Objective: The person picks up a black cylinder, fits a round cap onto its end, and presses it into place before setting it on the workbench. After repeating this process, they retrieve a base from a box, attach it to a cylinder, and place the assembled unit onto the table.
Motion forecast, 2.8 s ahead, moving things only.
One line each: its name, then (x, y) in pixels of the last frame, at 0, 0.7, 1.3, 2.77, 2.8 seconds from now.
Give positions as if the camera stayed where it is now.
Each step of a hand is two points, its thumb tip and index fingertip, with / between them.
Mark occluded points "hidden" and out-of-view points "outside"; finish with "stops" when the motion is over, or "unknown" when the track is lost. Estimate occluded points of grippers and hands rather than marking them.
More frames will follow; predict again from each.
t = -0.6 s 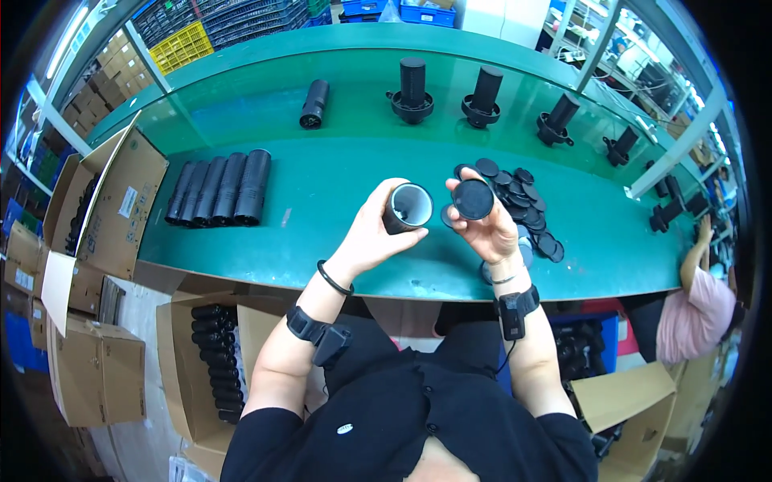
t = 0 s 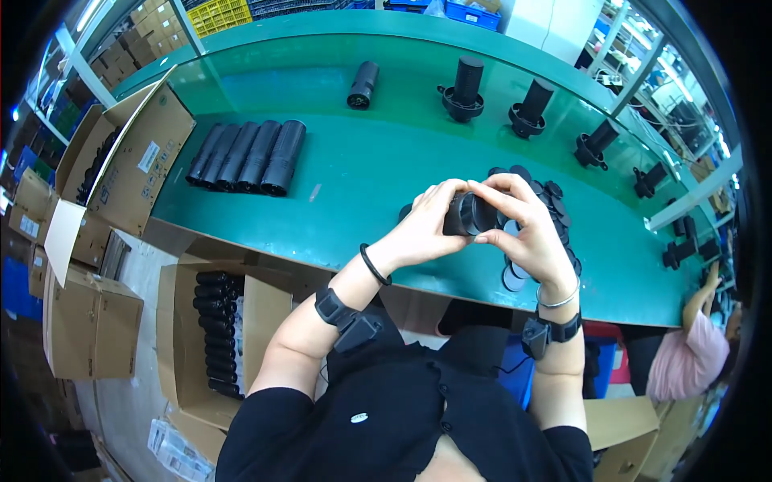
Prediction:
black cylinder tube: (454, 214) (451, 212) (447, 208) (375, 113) (368, 105)
round black cap: (485, 213) (484, 207) (473, 207) (371, 73) (364, 67)
left hand: (468, 240)/(469, 188) (485, 245)/(478, 186) (482, 230)/(471, 190) (396, 135)/(376, 117) (386, 126)/(364, 107)
right hand: (479, 246)/(475, 182) (482, 239)/(480, 187) (473, 238)/(468, 188) (448, 209)/(439, 197) (439, 230)/(432, 221)

